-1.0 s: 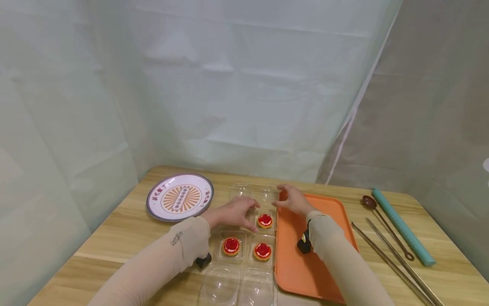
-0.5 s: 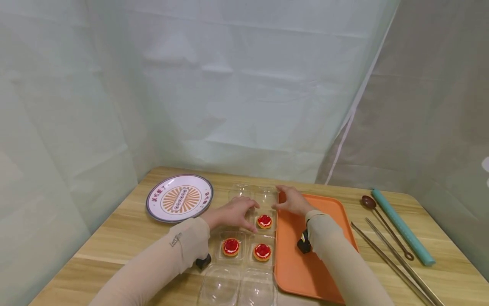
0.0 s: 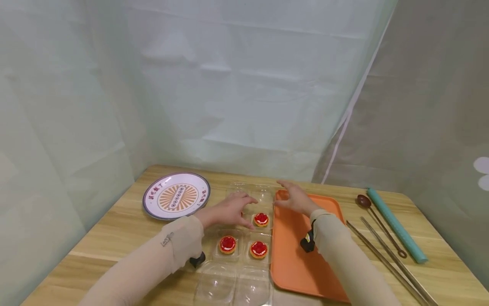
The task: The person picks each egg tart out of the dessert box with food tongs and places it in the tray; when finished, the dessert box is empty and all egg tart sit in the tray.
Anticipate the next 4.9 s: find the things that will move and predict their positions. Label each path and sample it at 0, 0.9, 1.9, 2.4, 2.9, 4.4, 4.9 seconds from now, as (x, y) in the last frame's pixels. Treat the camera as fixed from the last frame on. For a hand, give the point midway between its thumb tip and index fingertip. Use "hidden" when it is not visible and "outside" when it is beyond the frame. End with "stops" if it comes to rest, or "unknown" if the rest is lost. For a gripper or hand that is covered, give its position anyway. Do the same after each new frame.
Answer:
metal food tongs: (396, 263) (396, 263) (396, 263) (396, 263) (379, 255) (381, 243) (368, 233)
left hand: (248, 216) (246, 220) (244, 244) stops
right hand: (267, 192) (287, 197) (338, 236) (366, 243) (381, 252) (391, 251) (386, 244)

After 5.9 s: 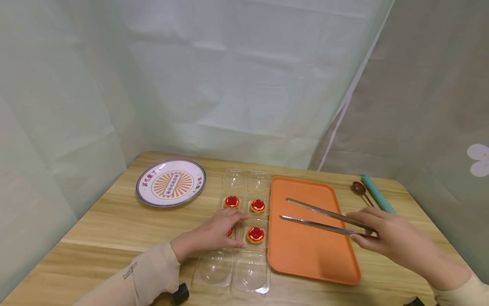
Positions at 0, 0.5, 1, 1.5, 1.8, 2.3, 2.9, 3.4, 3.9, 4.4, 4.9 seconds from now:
metal food tongs: (332, 221) (311, 231) (298, 234) (292, 235) (292, 235) (298, 229) (313, 230) (334, 238) (343, 248) (345, 252) (350, 252)
red-topped egg tart: (256, 235) (256, 235) (256, 235) (255, 235) (255, 236) (258, 226) (273, 218) (292, 224) (300, 236) (302, 240) (301, 245)
right hand: (340, 231) (313, 237) (297, 238) (294, 238) (294, 238) (300, 233) (321, 235) (342, 246) (347, 256) (350, 260) (355, 261)

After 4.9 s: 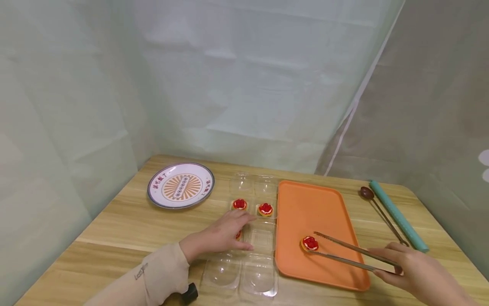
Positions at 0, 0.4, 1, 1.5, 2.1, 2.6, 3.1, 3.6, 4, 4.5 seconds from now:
metal food tongs: (358, 256) (354, 248) (322, 235) (295, 233) (276, 233) (270, 232) (270, 232) (273, 229) (287, 227) (309, 230)
red-topped egg tart: (238, 235) (238, 235) (238, 235) (238, 235) (238, 235) (238, 235) (232, 234) (233, 226) (245, 219) (266, 217)
left hand: (247, 234) (241, 228) (226, 229) (219, 230) stops
right hand: (363, 266) (358, 256) (326, 242) (298, 239) (276, 238) (270, 235) (269, 235) (273, 233) (289, 233) (313, 238)

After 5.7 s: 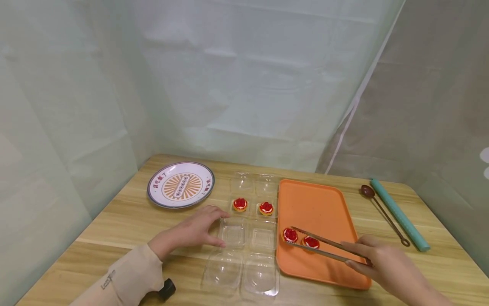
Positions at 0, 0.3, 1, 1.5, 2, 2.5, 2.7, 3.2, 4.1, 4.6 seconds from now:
metal food tongs: (332, 249) (331, 250) (333, 247) (331, 233) (318, 218) (304, 212) (301, 212) (298, 210) (302, 208) (316, 213)
red-topped egg tart: (266, 208) (266, 208) (266, 208) (266, 208) (266, 208) (266, 208) (266, 208) (267, 208) (268, 204) (279, 204)
left hand: (219, 231) (219, 231) (220, 231) (222, 221) (239, 205) (249, 201) (252, 203) stops
right hand: (337, 258) (334, 258) (337, 257) (335, 243) (321, 226) (306, 217) (301, 217) (300, 214) (303, 212) (317, 218)

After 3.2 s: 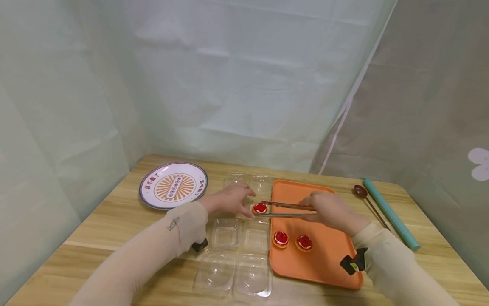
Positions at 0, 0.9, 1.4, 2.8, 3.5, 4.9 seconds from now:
metal food tongs: (291, 211) (295, 209) (309, 213) (340, 235) (341, 234) (299, 213)
red-topped egg tart: (260, 209) (261, 204) (272, 205) (299, 225) stops
left hand: (247, 207) (247, 207) (246, 207) (246, 207) (247, 205) (223, 201)
right hand: (293, 215) (296, 212) (309, 218) (339, 242) (342, 242) (299, 219)

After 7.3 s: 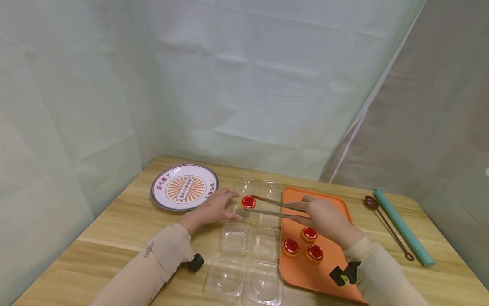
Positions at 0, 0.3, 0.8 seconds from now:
metal food tongs: (281, 210) (289, 210) (303, 213)
red-topped egg tart: (248, 202) (255, 200) (267, 200)
right hand: (281, 214) (291, 216) (306, 221)

